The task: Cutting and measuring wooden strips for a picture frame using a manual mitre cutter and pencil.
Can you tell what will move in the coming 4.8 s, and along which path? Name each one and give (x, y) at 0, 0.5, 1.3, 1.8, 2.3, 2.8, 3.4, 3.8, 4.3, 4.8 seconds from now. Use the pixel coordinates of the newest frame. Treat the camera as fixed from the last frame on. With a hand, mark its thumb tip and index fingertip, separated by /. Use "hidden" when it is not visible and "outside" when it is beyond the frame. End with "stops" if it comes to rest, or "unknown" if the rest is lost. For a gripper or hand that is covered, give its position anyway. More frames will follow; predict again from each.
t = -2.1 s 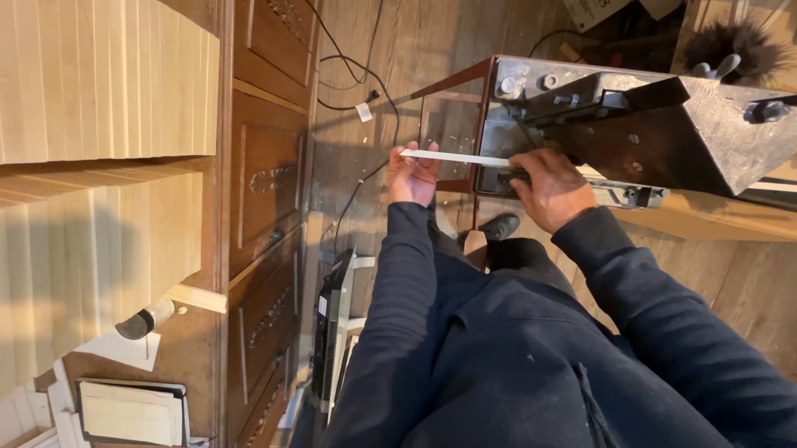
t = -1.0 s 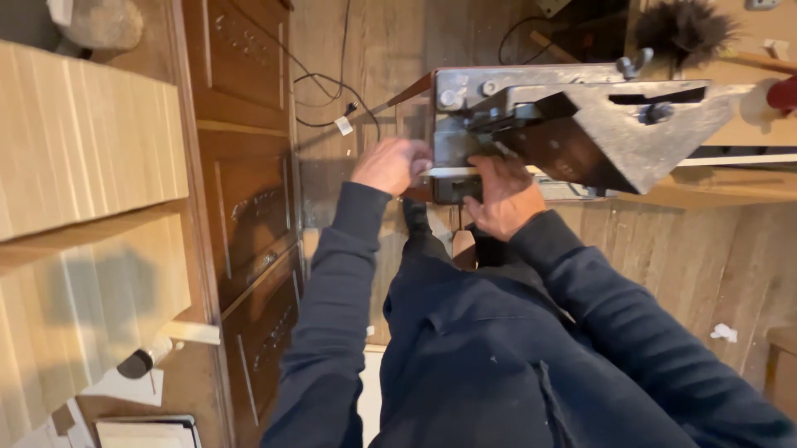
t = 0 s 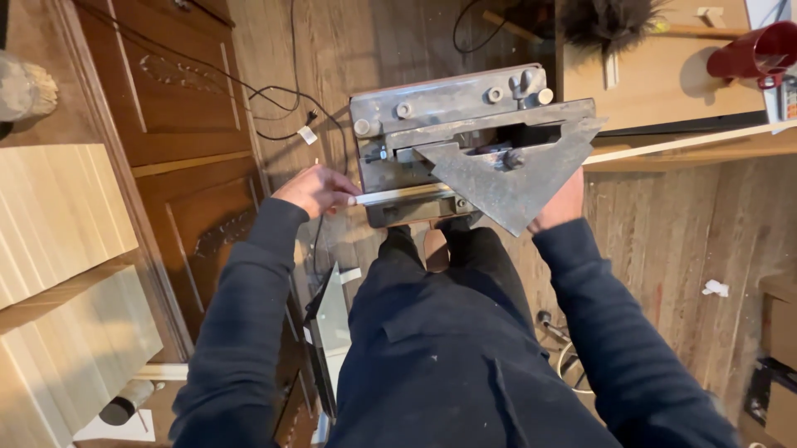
left hand: (350, 198)/(357, 197) (360, 199)/(358, 199) (364, 199)/(360, 201) (366, 197)/(359, 201) (366, 197)/(359, 200) (367, 199)/(357, 203) (368, 196)/(358, 201) (358, 202)/(359, 205) (369, 199)/(359, 203) (367, 197)/(360, 203)
right hand: (514, 177)/(522, 166) (525, 160)/(532, 156) (537, 163)/(542, 163) (522, 153)/(530, 150) (513, 152)/(521, 151) (513, 151)/(524, 158) (521, 154)/(526, 152) (514, 153)/(524, 161) (513, 154)/(525, 150) (511, 151)/(523, 147)

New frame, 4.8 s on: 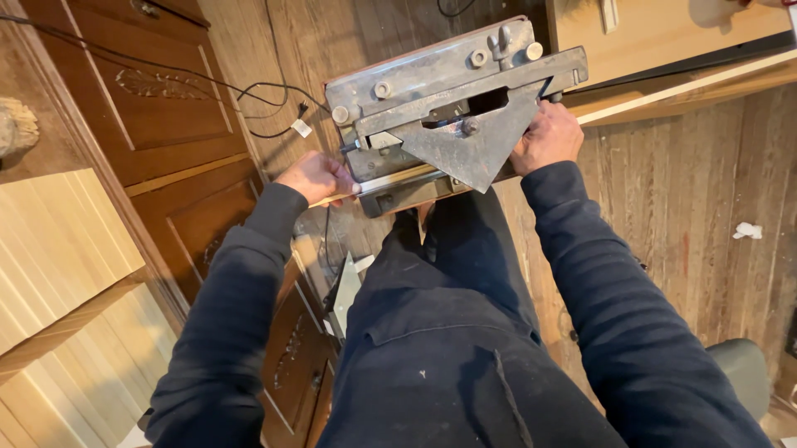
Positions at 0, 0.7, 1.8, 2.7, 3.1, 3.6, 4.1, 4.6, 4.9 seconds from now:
long wooden moulding strip: (593, 117) (592, 118) (590, 119) (590, 113) (664, 98) (679, 89) (733, 68) (742, 66) (756, 58)
short mitred wooden strip: (376, 184) (377, 184) (377, 184) (362, 183) (328, 294) (546, 244) (542, 157) (538, 163) (531, 174)
short mitred wooden strip: hidden hidden hidden hidden (333, 296) (550, 249) (546, 160) (542, 166) (535, 175)
left hand: (357, 186)/(351, 193) (359, 189)/(351, 194) (356, 187)/(352, 193) (343, 190)/(342, 194) (296, 311)/(309, 305) (512, 270)/(513, 257) (499, 178)/(495, 161) (500, 173)/(495, 166) (509, 180)/(506, 173)
right hand: (502, 117)/(514, 111) (499, 121)/(517, 117) (498, 118)/(517, 121) (513, 115)/(525, 108) (529, 118)/(537, 113) (514, 114)/(525, 107) (531, 128)/(524, 111) (543, 121)/(525, 103) (543, 125)/(548, 131)

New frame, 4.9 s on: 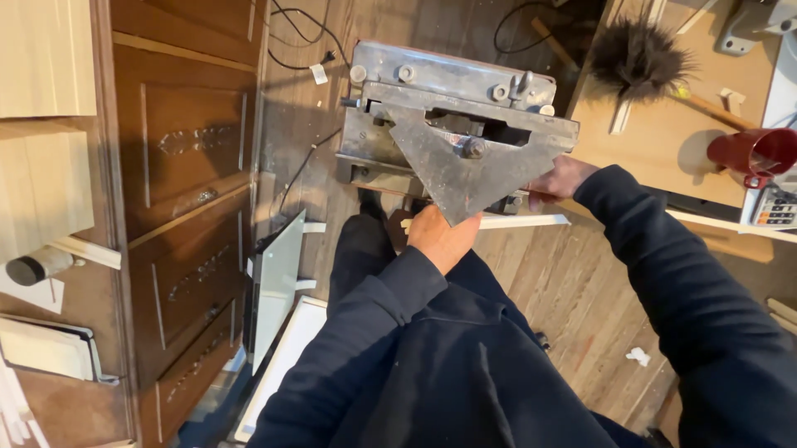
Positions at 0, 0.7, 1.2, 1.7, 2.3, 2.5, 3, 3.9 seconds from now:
long wooden moulding strip: (697, 220) (709, 222) (695, 223) (688, 219) (687, 218) (690, 219) (724, 231) (724, 234)
short mitred wooden strip: (492, 223) (505, 218) (501, 220) (504, 220) (504, 221) (503, 221) (500, 253) (491, 290)
short mitred wooden strip: (494, 225) hidden hidden hidden hidden hidden (502, 257) (510, 302)
left hand: (472, 218)/(473, 212) (473, 213)/(474, 205) (459, 209)/(467, 204) (483, 214)/(478, 215) (483, 209)/(474, 201) (487, 207)/(475, 186) (470, 251)/(465, 250) (454, 329)/(463, 305)
right hand: (522, 188)/(524, 195) (528, 193)/(518, 198) (525, 190)/(524, 192) (513, 186)/(509, 182) (512, 180)/(520, 188) (513, 180)/(522, 187) (512, 185)/(528, 199) (508, 186)/(522, 197)

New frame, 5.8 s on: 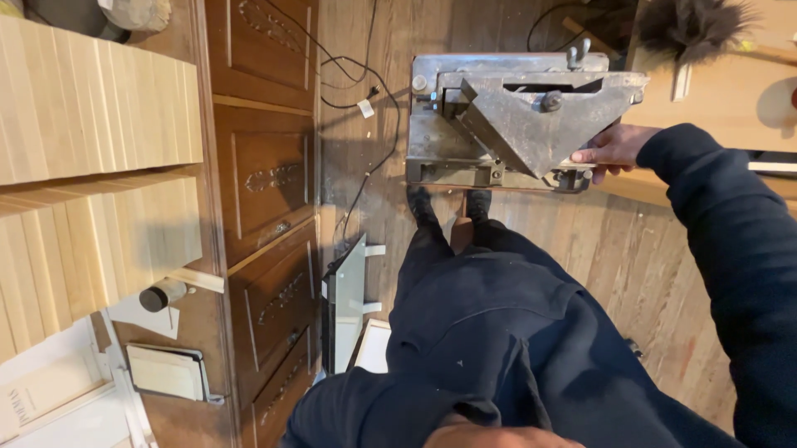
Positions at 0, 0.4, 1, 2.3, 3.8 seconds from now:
long wooden moulding strip: (762, 165) (787, 165) outside (702, 154) (656, 162)
short mitred wooden strip: hidden (502, 371) (443, 262) (375, 147) (364, 158)
left hand: (569, 441)/outside (442, 356)/(446, 379) (422, 281)/(419, 259) (364, 150)/(370, 147) (354, 172)/(345, 153)
right hand: (573, 160)/(584, 171) (583, 159)/(605, 172) (615, 190)/(632, 210) (598, 153)/(602, 146) (568, 172)/(563, 154)

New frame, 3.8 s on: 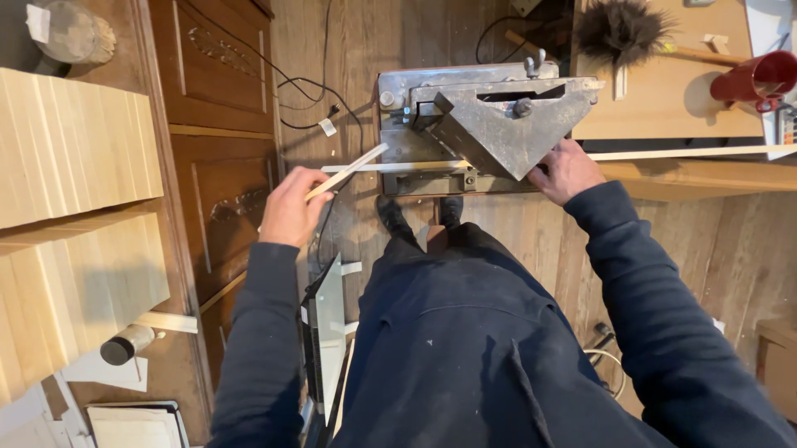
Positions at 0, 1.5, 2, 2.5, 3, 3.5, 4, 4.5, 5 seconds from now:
long wooden moulding strip: (610, 157) (571, 168) (528, 170) (501, 173) (501, 173) (502, 177) (494, 176) (495, 176) (500, 176)
short mitred wooden strip: (339, 177) (381, 169) (364, 171) (367, 169) stops
left hand: (330, 192)/(319, 174) (359, 176)/(367, 165) (294, 183)/(281, 174) (313, 174)/(304, 168) (317, 173)/(310, 167) (314, 173)/(309, 168) (315, 171)/(310, 168) (313, 174)/(307, 169) (317, 170)/(315, 165)
right hand: (531, 173)/(525, 157) (419, 229)/(419, 192) (403, 194)/(407, 167) (404, 195)/(408, 170) (407, 194)/(409, 169) (407, 197)/(408, 172) (406, 198)/(409, 173) (403, 198)/(408, 170) (403, 204)/(410, 173)

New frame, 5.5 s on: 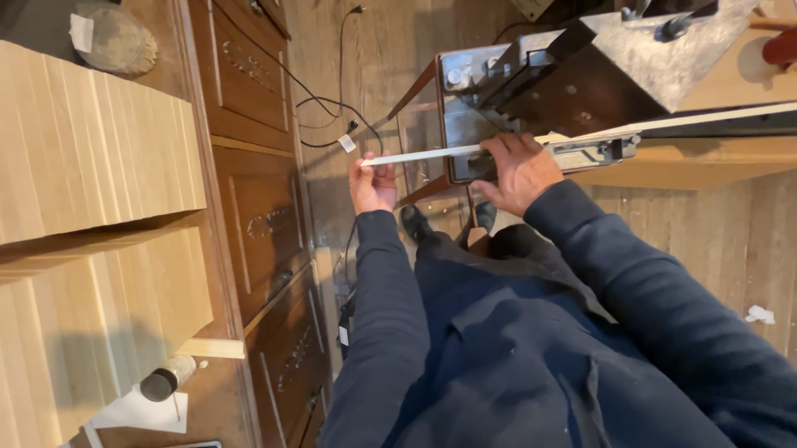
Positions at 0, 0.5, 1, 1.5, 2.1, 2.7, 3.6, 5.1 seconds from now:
long wooden moulding strip: (610, 133) (667, 113) (695, 97) (690, 90) (688, 97) (682, 101) (691, 94) (688, 96)
short mitred wooden strip: (438, 153) (456, 142) (469, 142) (457, 146) stops
left hand: (365, 167)/(359, 163) (298, 167)/(290, 153) (429, 143)/(429, 141) (420, 150)/(423, 150) (437, 145)/(436, 148) stops
right hand: (475, 187)/(488, 148) (487, 184)/(493, 136) (491, 180)/(498, 128) (536, 188)/(551, 135) (606, 110)/(613, 103) (605, 109)/(614, 104) (607, 93)/(611, 102) (608, 99)/(614, 114)

